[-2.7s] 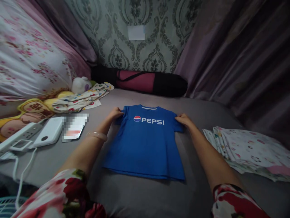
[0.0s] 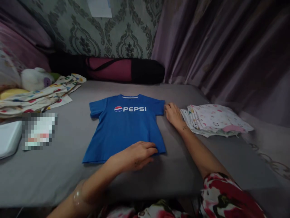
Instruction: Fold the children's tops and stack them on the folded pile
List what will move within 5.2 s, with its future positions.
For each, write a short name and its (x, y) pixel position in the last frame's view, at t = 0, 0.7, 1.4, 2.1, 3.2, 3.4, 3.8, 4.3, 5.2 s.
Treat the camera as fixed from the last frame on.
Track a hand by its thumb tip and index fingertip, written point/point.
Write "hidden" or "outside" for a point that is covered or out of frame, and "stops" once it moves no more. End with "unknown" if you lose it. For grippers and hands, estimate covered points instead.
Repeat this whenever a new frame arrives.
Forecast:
left hand: (153, 160)/(160, 154) (91, 162)/(89, 150) (77, 161)/(84, 145) (107, 145)/(109, 143) unknown
right hand: (165, 110)/(163, 108) (165, 151)/(158, 145) (169, 149)/(162, 142) (152, 136)/(148, 136) (110, 123)/(110, 117) (100, 123)/(103, 114) (95, 128)/(96, 118) (118, 128)/(115, 122) (148, 157)/(143, 143)

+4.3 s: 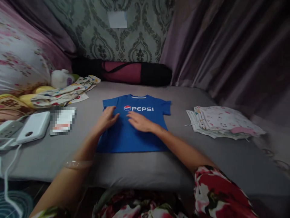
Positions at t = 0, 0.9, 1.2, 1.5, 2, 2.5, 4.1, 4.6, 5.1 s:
left hand: (119, 115)/(117, 108) (111, 140)/(112, 130) (135, 134)/(137, 126) (126, 135)/(123, 125) (130, 126)/(128, 125) (156, 105)/(155, 101) (169, 104)/(168, 104) unknown
right hand: (129, 122)/(126, 118) (155, 151)/(150, 138) (139, 139)/(136, 128) (144, 141)/(142, 130) (162, 135)/(160, 130) (161, 135)/(157, 129) (165, 140)/(170, 144) (164, 143)/(165, 140) (160, 149)/(153, 147)

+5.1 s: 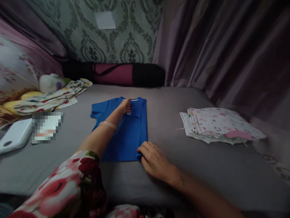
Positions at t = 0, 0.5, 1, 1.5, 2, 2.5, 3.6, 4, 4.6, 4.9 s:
right hand: (146, 156)/(138, 155) (145, 157)/(138, 156) (145, 156)/(138, 157) (144, 140)/(140, 137) (145, 122)/(139, 120) (135, 107)/(140, 102) (132, 105)/(134, 100) (125, 107)/(128, 102) (134, 101)/(136, 98) (136, 114)/(140, 107)

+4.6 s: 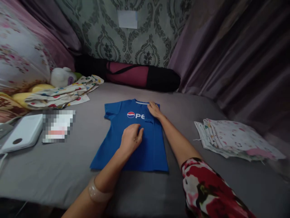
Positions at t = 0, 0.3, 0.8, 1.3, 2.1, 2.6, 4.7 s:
left hand: (142, 129)/(141, 127) (138, 127)/(137, 125) (132, 124)/(131, 123) (126, 122)/(125, 122) (108, 140)/(105, 139) (106, 140)/(104, 146) (112, 148)/(113, 147)
right hand: (148, 106)/(149, 102) (151, 120)/(154, 113) (147, 150)/(151, 137) (152, 134)/(150, 130) (148, 108)/(151, 103) (141, 105)/(142, 103) unknown

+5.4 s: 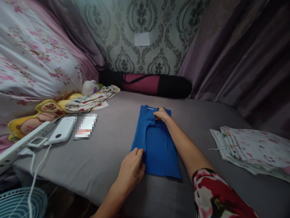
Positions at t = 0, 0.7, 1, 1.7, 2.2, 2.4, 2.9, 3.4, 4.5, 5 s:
left hand: (139, 163)/(145, 155) (132, 163)/(140, 159) (130, 168)/(139, 164) (148, 157)/(147, 142) (142, 154)/(145, 144) (141, 153)/(143, 142) (140, 154)/(143, 144) (140, 154)/(143, 145) (145, 165)/(146, 149) (138, 175)/(143, 165)
right hand: (154, 116)/(153, 111) (141, 107)/(142, 107) (141, 106)/(142, 107) (140, 112)/(143, 107) (141, 110)/(143, 106) (140, 114)/(144, 109) (152, 109)/(157, 106) (146, 109)/(149, 104) (155, 131)/(155, 122) (170, 180)/(163, 164)

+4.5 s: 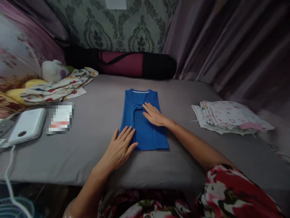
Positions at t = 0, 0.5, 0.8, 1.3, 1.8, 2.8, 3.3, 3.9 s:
blue Pepsi children's T-shirt: (143, 120) (143, 120) (142, 120) (143, 119) (142, 112) stops
left hand: (137, 144)/(136, 130) (130, 153)/(134, 145) (128, 151)/(134, 145) (120, 142)/(129, 135) (127, 121)/(125, 118) (141, 132)/(142, 121) (137, 130)/(139, 120) (129, 125)/(129, 115)
right hand: (143, 112)/(142, 104) (160, 151)/(153, 140) (164, 149)/(154, 144) (166, 140)/(154, 134) (160, 121)/(159, 117) (147, 139)/(141, 126) (150, 134)/(143, 123) (146, 130)/(137, 122)

